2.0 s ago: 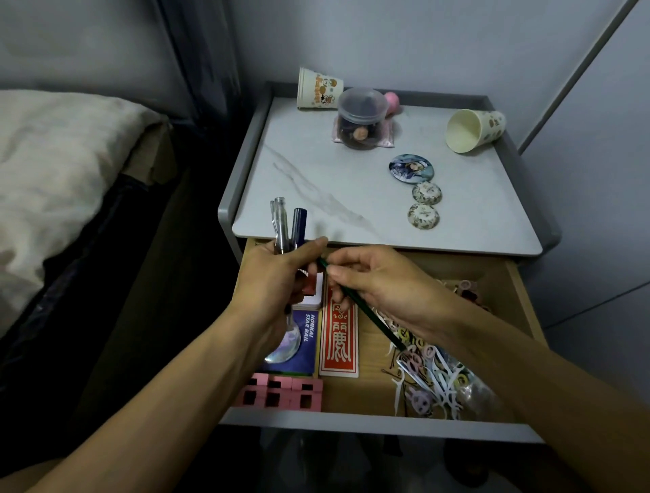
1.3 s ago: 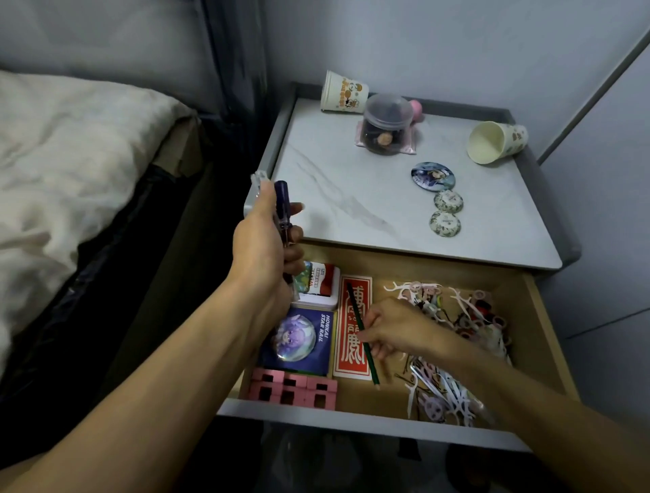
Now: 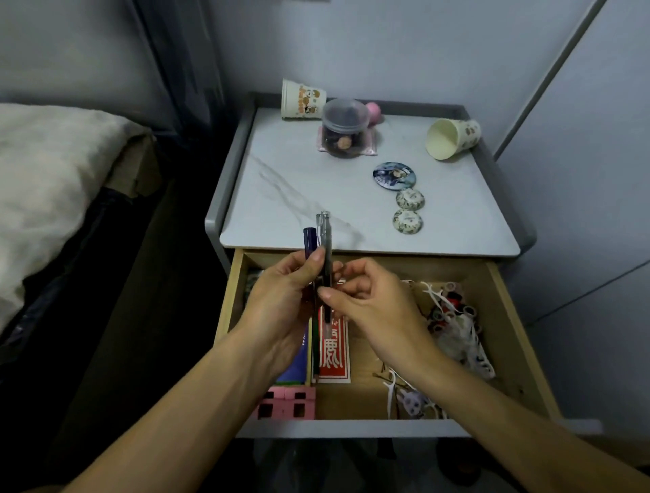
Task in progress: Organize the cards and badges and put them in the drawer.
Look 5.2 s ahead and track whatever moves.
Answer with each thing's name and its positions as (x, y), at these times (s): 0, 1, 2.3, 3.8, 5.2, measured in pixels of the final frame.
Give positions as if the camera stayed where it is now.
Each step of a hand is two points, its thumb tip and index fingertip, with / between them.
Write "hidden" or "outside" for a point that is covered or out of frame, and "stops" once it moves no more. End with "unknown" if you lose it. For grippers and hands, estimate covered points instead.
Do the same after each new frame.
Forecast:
clear gray pen: (325, 259) hidden hidden hidden (332, 325)
dark blue pen: (311, 259) (258, 248) (327, 304) hidden hidden
left hand: (325, 252)/(332, 257) (253, 224)/(269, 231) (273, 283)/(256, 276) (424, 228)/(418, 199) (423, 208)/(420, 193)
right hand: (319, 289)/(333, 276) (321, 321)/(326, 329) (331, 314)/(332, 302) (444, 272)/(434, 273) (413, 396)/(397, 387)

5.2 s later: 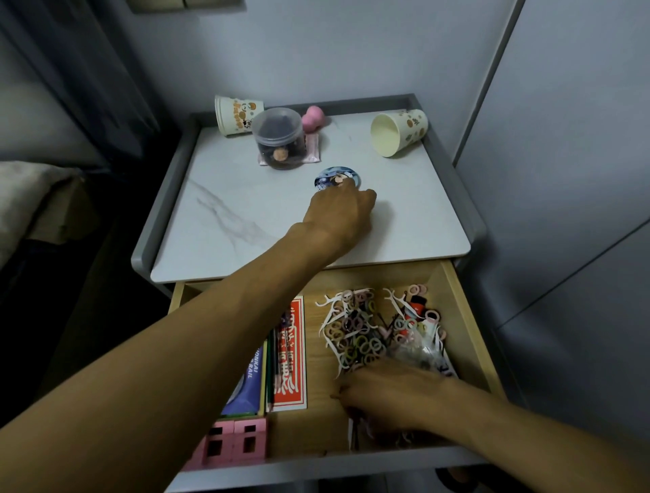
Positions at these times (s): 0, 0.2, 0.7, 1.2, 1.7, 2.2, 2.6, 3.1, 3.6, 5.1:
small floral badge: hidden hidden (231, 297) (169, 278) (183, 292) (227, 324) (237, 326) (241, 414) (234, 435) hidden
small pink character badge: hidden hidden (299, 367) (191, 426) (198, 439) stops
left hand: (363, 215)/(361, 198) (365, 225)/(364, 209) (229, 291)/(238, 280) (157, 289)/(161, 267) (168, 304)/(176, 282) (224, 342)/(221, 279) (230, 342)/(225, 308) (195, 348)/(175, 319) (194, 360)/(183, 324) (306, 145)/(274, 107)
right hand: (367, 419)/(351, 410) (355, 412)/(347, 400) (289, 378)/(275, 366) (171, 431)/(178, 422) (170, 444)/(185, 425) (210, 314)/(209, 314) (224, 328)/(220, 324) (230, 425)/(228, 400) (220, 441)/(208, 419) (327, 199)/(343, 163)

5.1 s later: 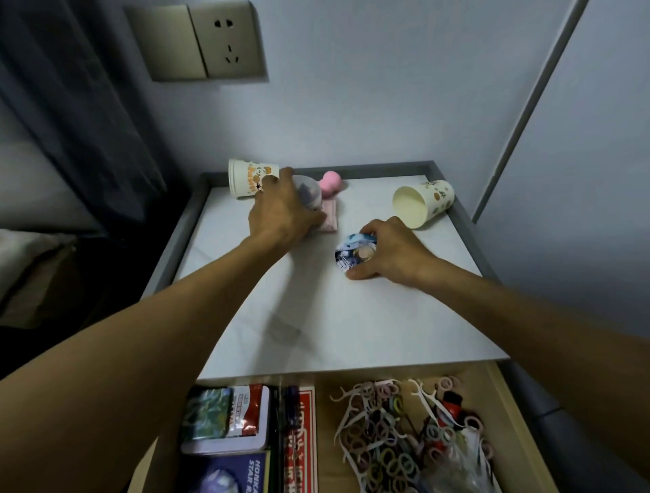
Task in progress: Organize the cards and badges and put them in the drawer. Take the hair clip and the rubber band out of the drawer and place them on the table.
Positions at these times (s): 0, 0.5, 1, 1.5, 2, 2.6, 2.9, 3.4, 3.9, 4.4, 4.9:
large blue anime badge: (356, 252) (386, 269) (314, 398) (258, 389) (98, 362) (111, 374) (158, 410) (176, 454) outside outside outside
clear lidded plastic jar: (303, 201) (306, 238) (266, 441) (255, 444) (205, 484) outside outside stops
left hand: (323, 214)/(290, 173) (333, 271)/(304, 228) outside/(295, 416) (234, 376)/(256, 385) (71, 365)/(102, 362) (80, 370)/(97, 364) (140, 398)/(150, 393) (165, 420)/(172, 420) (144, 401)/(124, 400) (199, 418)/(192, 396) (288, 439)/(285, 397)
right hand: (347, 275)/(363, 233) (386, 266)/(374, 258) (306, 388)/(287, 370) (252, 415)/(248, 387) outside/(194, 436) outside/(177, 452) outside/(190, 386) outside/(149, 398) outside/(152, 450) (315, 436)/(299, 415) (354, 445)/(347, 405)

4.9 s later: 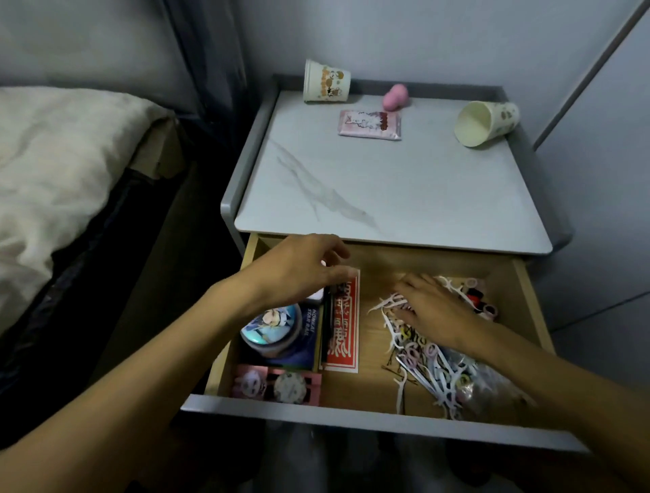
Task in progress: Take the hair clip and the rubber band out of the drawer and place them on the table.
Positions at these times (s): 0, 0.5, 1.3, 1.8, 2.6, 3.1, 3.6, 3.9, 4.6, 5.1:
bunch of hair ties, pins and floss picks: hidden hidden (410, 325) (418, 323) (394, 205) (334, 156) (333, 167) stops
bunch of hair ties, pins and floss picks: hidden (444, 301) (431, 305) (467, 293) (446, 191) (394, 179) (384, 183) (389, 181) stops
small clear plastic bag: hidden hidden hidden hidden hidden hidden hidden hidden (453, 347) (451, 332)
left hand: (363, 269)/(356, 251) (422, 344)/(410, 287) (412, 338)/(420, 317) (417, 334)/(422, 325) (378, 204)/(370, 208) (331, 172)/(320, 167) (302, 168)/(301, 149) (346, 183)/(346, 166) (415, 379)/(422, 299) (416, 342)/(421, 320)
right hand: (393, 309)/(389, 285) (455, 312)/(449, 276) (429, 321)/(421, 301) (453, 301)/(459, 298) (435, 178)/(443, 174) (388, 167)/(388, 158) (394, 163)/(384, 155) (404, 209)/(391, 203) (442, 378)/(435, 298) (431, 354)/(454, 281)

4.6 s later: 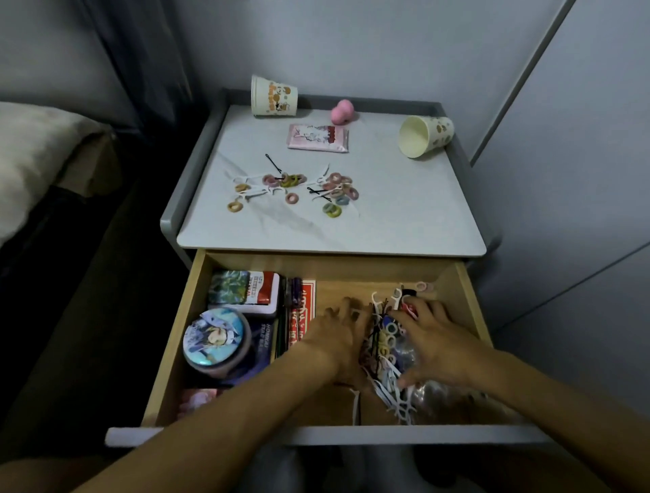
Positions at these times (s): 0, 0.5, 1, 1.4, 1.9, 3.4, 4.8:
small clear plastic bag: (404, 351) (403, 336) (406, 330) (408, 324) (421, 314) (413, 169) (443, 187)
left hand: (368, 386)/(374, 305) (369, 349)/(374, 326) (369, 343)/(373, 327) (370, 334)/(376, 330) (366, 323)/(374, 332) (309, 191)/(314, 164) (368, 396)/(385, 323)
right hand: (394, 383)/(386, 304) (384, 359)/(405, 286) (397, 354)/(406, 316) (404, 348)/(410, 339) (412, 332)/(405, 319) (404, 175)/(405, 155) (408, 397)/(387, 346)

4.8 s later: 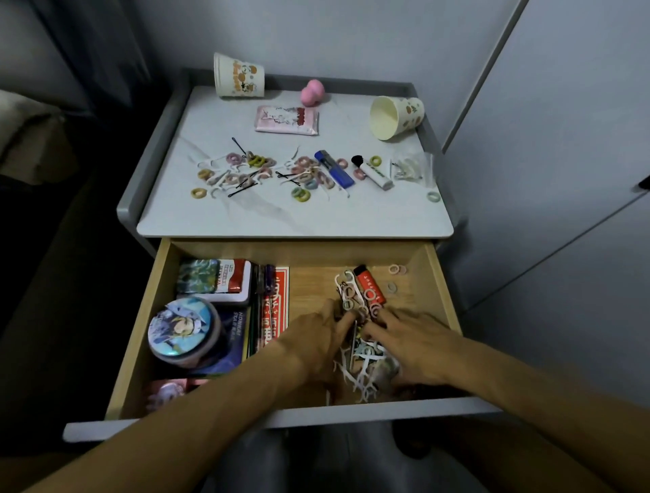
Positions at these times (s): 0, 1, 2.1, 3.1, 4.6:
bunch of floss picks and bobby pins: (343, 351) (348, 343) (358, 329) (260, 204) (218, 168)
bunch of clips, trinkets and wrapper: (374, 364) (381, 347) (405, 300) (356, 174) (297, 176)
left hand: (341, 377)/(357, 306) (363, 354)/(360, 322) (351, 334)/(355, 319) (269, 189)/(270, 181) (211, 155)/(207, 144)
right hand: (379, 376)/(359, 328) (378, 350)/(365, 327) (396, 298)/(393, 289) (349, 169)/(346, 154) (304, 134)/(312, 112)

